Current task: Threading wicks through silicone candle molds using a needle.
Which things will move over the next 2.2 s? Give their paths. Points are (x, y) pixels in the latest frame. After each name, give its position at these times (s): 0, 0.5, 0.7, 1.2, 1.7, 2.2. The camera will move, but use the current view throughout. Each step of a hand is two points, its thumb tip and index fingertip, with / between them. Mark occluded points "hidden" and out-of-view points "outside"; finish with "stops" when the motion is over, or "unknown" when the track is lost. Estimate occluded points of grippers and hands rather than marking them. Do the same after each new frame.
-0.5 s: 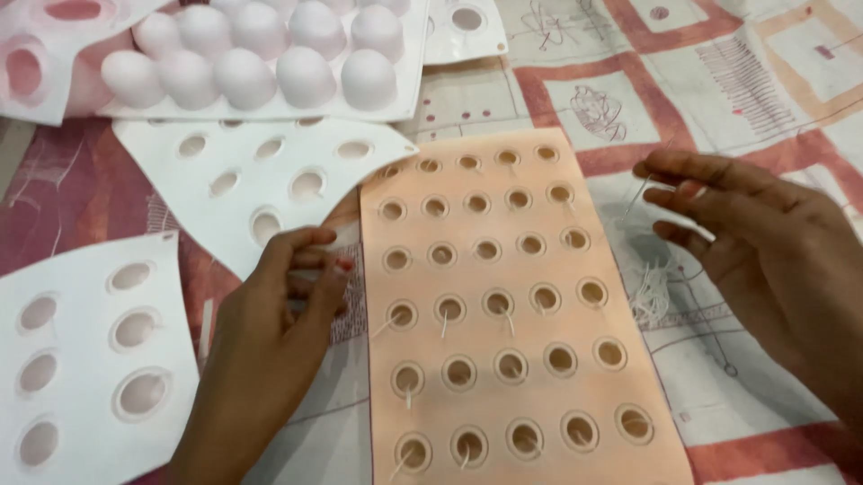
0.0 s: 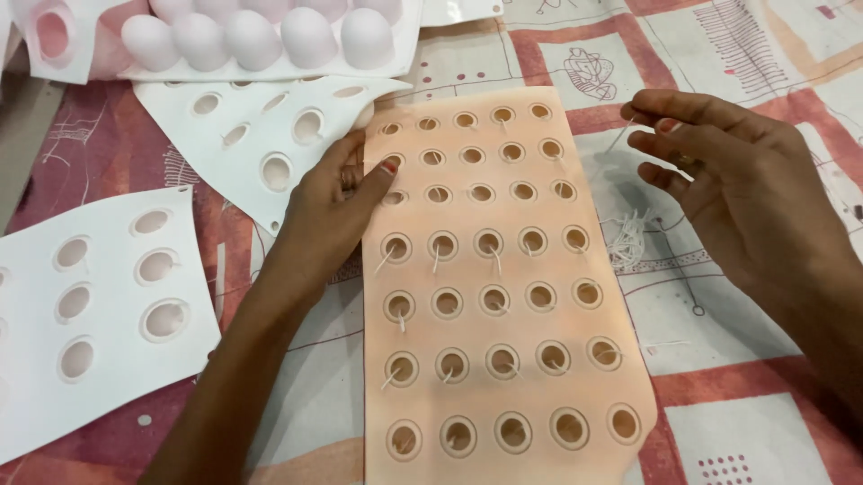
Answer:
peach silicone candle mold: (494, 286) (483, 229) (370, 147) (380, 121) stops
thin metal needle: (622, 135) (616, 135) (614, 135) (625, 110) (559, 240) (549, 256)
left hand: (387, 169)/(375, 130) (358, 89)/(380, 69) (244, 43)/(241, 31) (506, 291)/(492, 239) (530, 271)/(554, 239) (531, 252)/(531, 238)
right hand: (670, 129)/(641, 107) (656, 132)/(630, 110) (653, 131)/(628, 108) (651, 120)/(622, 104) (568, 230)/(548, 223) (574, 263)/(578, 248)

